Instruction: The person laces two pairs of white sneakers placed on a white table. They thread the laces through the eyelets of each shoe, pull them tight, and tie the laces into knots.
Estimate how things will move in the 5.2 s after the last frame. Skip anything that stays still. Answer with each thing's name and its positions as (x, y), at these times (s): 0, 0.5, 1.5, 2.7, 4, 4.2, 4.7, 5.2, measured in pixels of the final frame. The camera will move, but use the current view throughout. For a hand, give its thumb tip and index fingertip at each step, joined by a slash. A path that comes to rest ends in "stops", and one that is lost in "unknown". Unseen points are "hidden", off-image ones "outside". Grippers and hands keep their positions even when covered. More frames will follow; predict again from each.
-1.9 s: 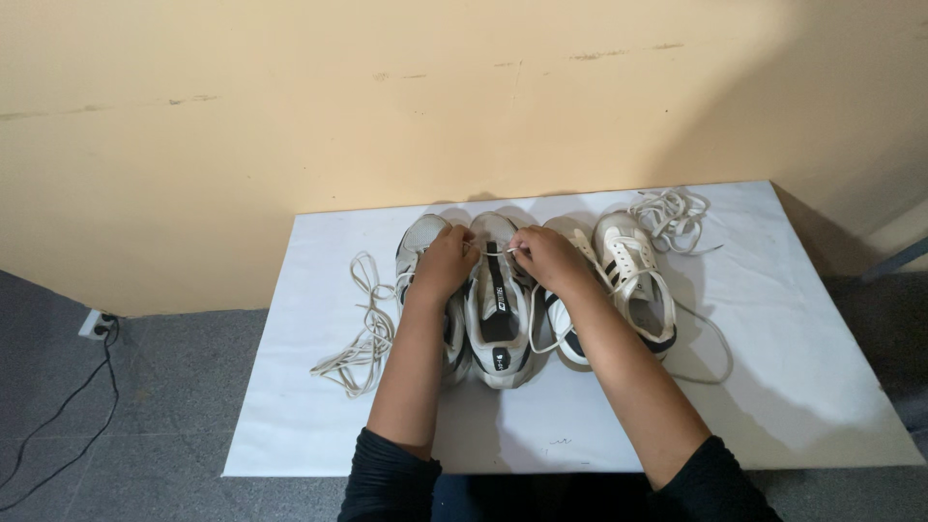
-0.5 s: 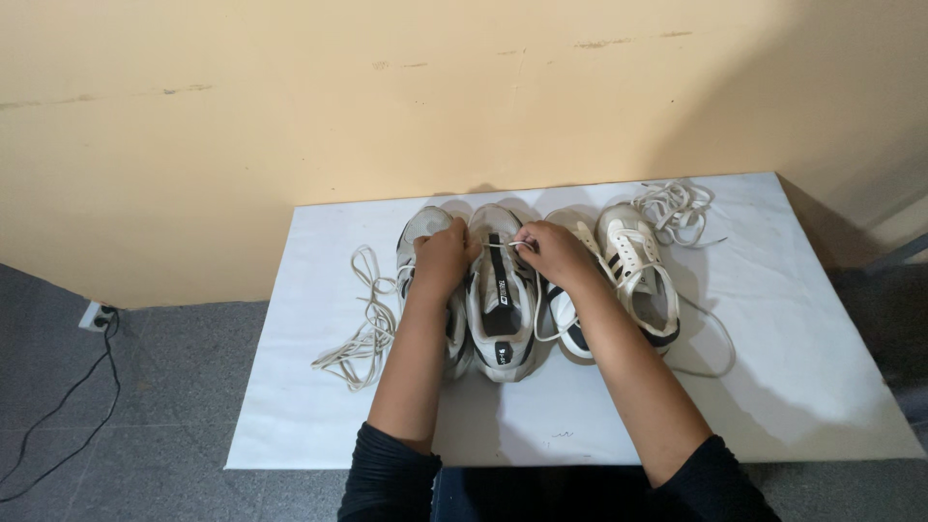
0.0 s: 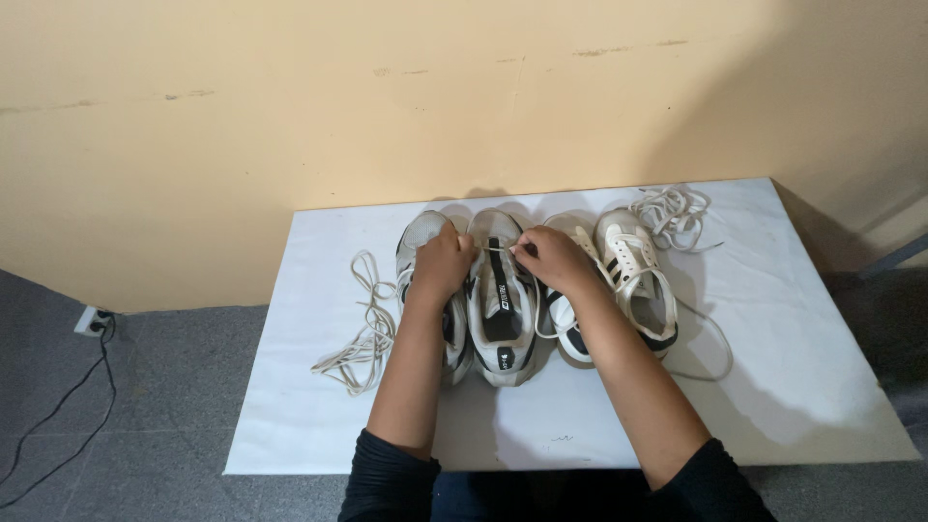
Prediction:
white shoelace: (502, 249) (500, 251) (500, 271) (469, 249) (490, 252) (491, 251) (498, 243) (500, 247)
left hand: (474, 242)/(456, 238) (476, 239)/(472, 249) (493, 274)/(514, 260) (380, 216)/(390, 204) (264, 294)/(251, 243) (420, 244)/(420, 222) (466, 240)/(464, 241) (442, 221)/(447, 228)
right hand: (514, 251)/(522, 247) (515, 240)/(518, 250) (507, 279)/(504, 302) (587, 257)/(586, 284) (663, 218)/(676, 222) (542, 236)/(541, 218) (517, 234)/(522, 232) (522, 236)/(523, 238)

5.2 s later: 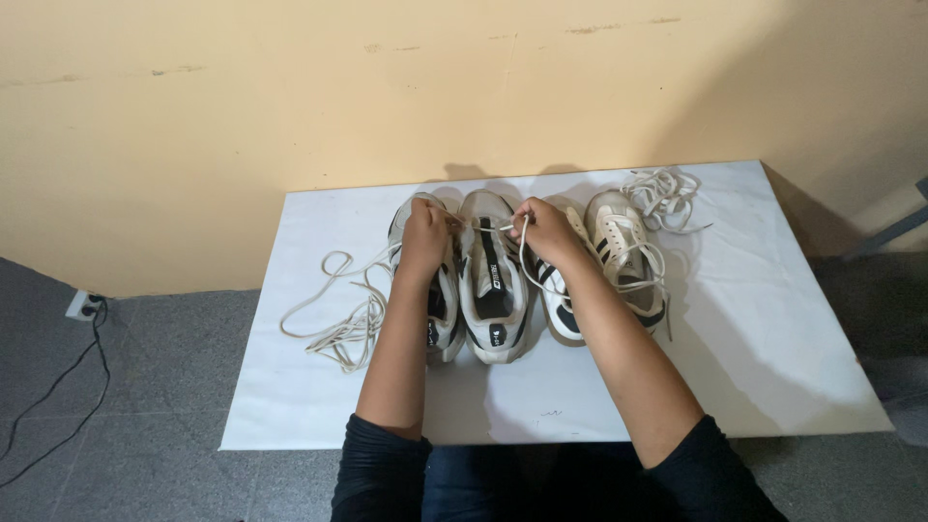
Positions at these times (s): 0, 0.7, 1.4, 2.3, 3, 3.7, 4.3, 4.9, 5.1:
white shoelace: (493, 229) (486, 232) (485, 235) (485, 242) (491, 231) (466, 232) (485, 233) (469, 237) (460, 241)
left hand: (434, 203)/(440, 210) (408, 196)/(418, 198) (470, 227)/(448, 242) (480, 227)/(470, 255) (462, 212)/(469, 227) (424, 181)/(445, 201) (483, 239)/(516, 264) (480, 230)/(521, 247) (413, 196)/(443, 212)
right hand: (515, 219)/(517, 221) (509, 225)/(503, 224) (499, 233)/(517, 248) (481, 234)/(478, 249) (530, 241)/(524, 271) (499, 252)/(493, 286) (513, 232)/(510, 263) (491, 256)/(493, 283) (499, 258)/(504, 288)

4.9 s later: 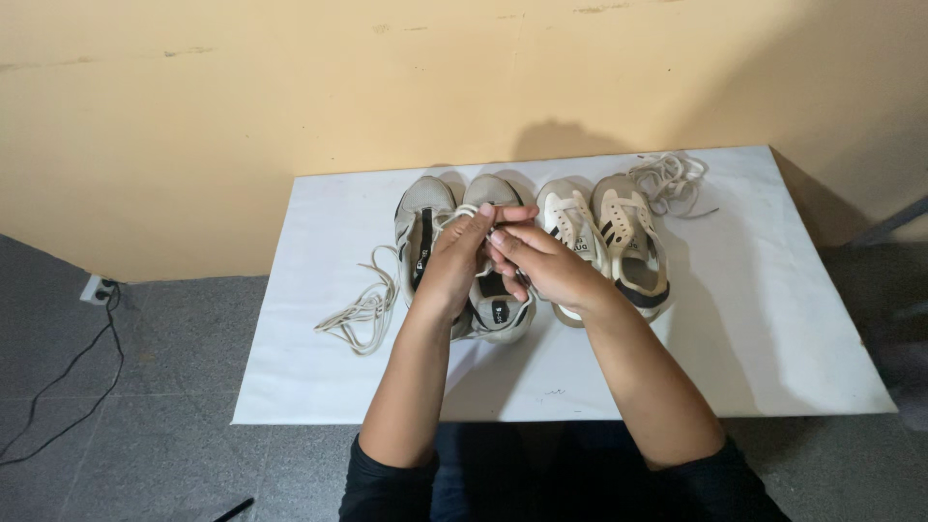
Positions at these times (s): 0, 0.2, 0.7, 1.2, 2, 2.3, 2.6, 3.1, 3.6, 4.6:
white shoelace: (476, 215) (467, 219) (444, 221) (456, 222) (487, 217) (486, 213) (493, 213) (499, 211) (505, 209) (507, 212)
left hand: (487, 207)/(527, 224) (421, 174)/(450, 190) (334, 171)/(363, 180) (330, 177)/(369, 182) (222, 259)/(256, 305) (390, 232)/(380, 236) (484, 216)/(469, 212) (478, 218)/(468, 216) (476, 219)/(466, 218) (481, 287)/(488, 303)
right hand: (497, 234)/(499, 261) (506, 235)/(510, 266) (517, 240)/(523, 272) (554, 238)/(550, 270) (922, 268)/(875, 276) (604, 194)/(612, 198) (503, 216)/(530, 217) (526, 193)/(533, 198) (579, 160)/(582, 176) (537, 265)/(523, 294)

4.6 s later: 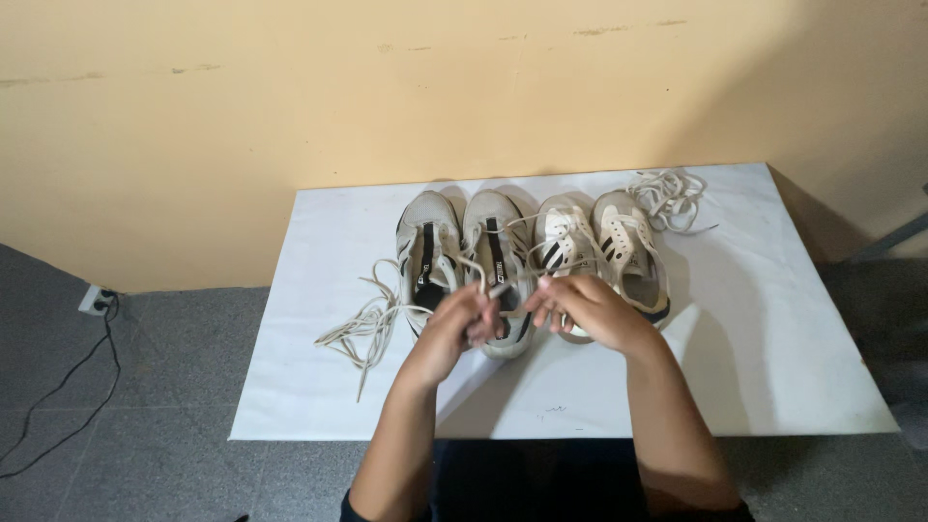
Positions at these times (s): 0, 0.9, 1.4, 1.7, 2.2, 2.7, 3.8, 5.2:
white shoelace: (510, 228) (484, 293) (517, 292) (529, 294) (523, 287) (490, 185) (453, 171) (474, 200)
left hand: (484, 302)/(491, 318) (470, 226)/(507, 236) (541, 337)/(558, 338) (550, 387)/(554, 350) (499, 229)/(513, 210) (467, 199)/(462, 175) (350, 183)/(359, 186) (365, 209)/(376, 204)
right hand: (540, 281)/(526, 309) (458, 496)/(474, 484) (514, 233)/(485, 267) (507, 214)/(498, 233) (503, 208)/(501, 231) (507, 184)/(510, 220) (556, 154)/(556, 194) (612, 200)/(586, 224)

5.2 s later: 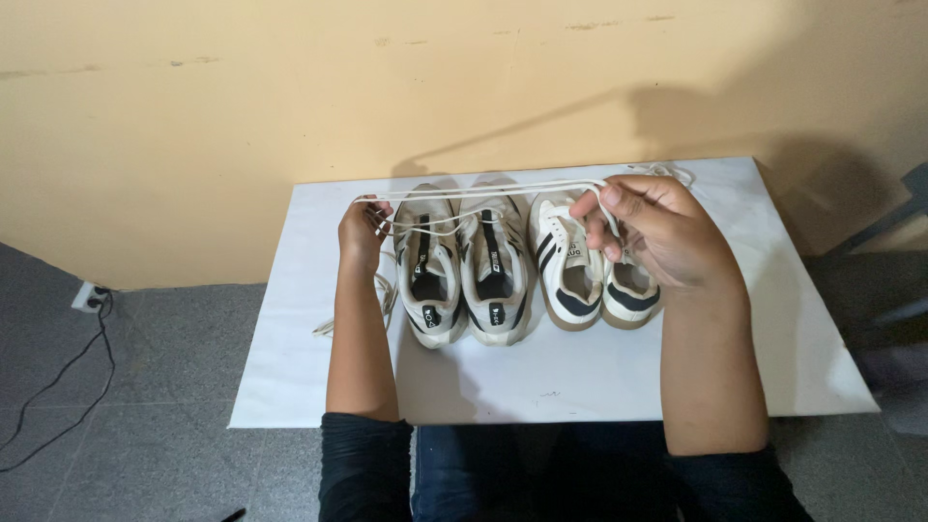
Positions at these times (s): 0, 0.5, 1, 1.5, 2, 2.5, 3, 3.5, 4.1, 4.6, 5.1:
white shoelace: (471, 193) (485, 221) (489, 223) (493, 223) (491, 220) (491, 220) (505, 256) (508, 272) (487, 230) (449, 195) (441, 205)
left hand: (362, 202)/(373, 197) (265, 204)/(289, 192) (434, 209)/(435, 194) (470, 223)/(469, 221) (462, 215)/(456, 214) (461, 215)/(453, 211) (534, 308)/(526, 308) (495, 245)/(513, 225) (490, 215)/(510, 195) (363, 169)/(390, 169) (343, 200)/(366, 199)
right hand: (608, 189)/(583, 212) (880, 176)/(831, 156) (523, 206)/(537, 195) (517, 225)/(516, 217) (510, 220)/(512, 218) (508, 217)/(516, 220) (495, 240)/(497, 261) (500, 241)/(506, 269) (516, 236)/(519, 276) (526, 191)/(530, 234) (524, 201)/(510, 230)

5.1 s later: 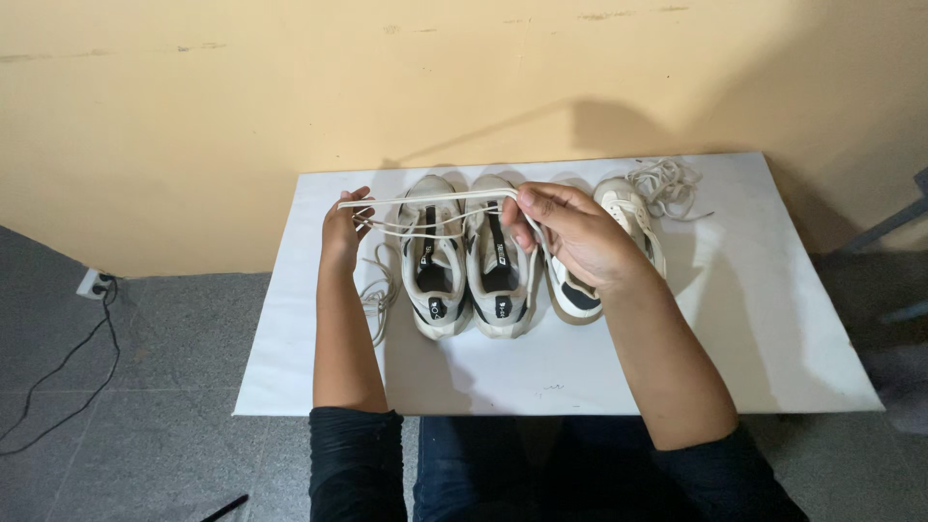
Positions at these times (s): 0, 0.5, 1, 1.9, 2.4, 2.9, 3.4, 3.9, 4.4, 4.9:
white shoelace: (442, 197) (451, 211) (458, 216) (490, 224) (490, 228) (495, 222) (496, 211) (493, 204) (524, 205) (531, 172)
left hand: (345, 192)/(368, 191) (344, 197)/(367, 195) (357, 197)/(377, 196) (317, 238)/(315, 193) (477, 216)/(475, 213) (475, 210)/(465, 209) (376, 230)/(381, 218) (237, 239)/(238, 226) (507, 202)/(488, 179) (439, 195)/(449, 219)
right hand: (527, 193)/(511, 223) (547, 226)/(526, 229) (561, 251)/(534, 233) (672, 150)/(694, 151) (492, 223)/(504, 222) (515, 216)/(520, 211) (642, 190)/(640, 184) (818, 198)/(798, 185) (523, 168)/(525, 156) (673, 123)/(671, 109)

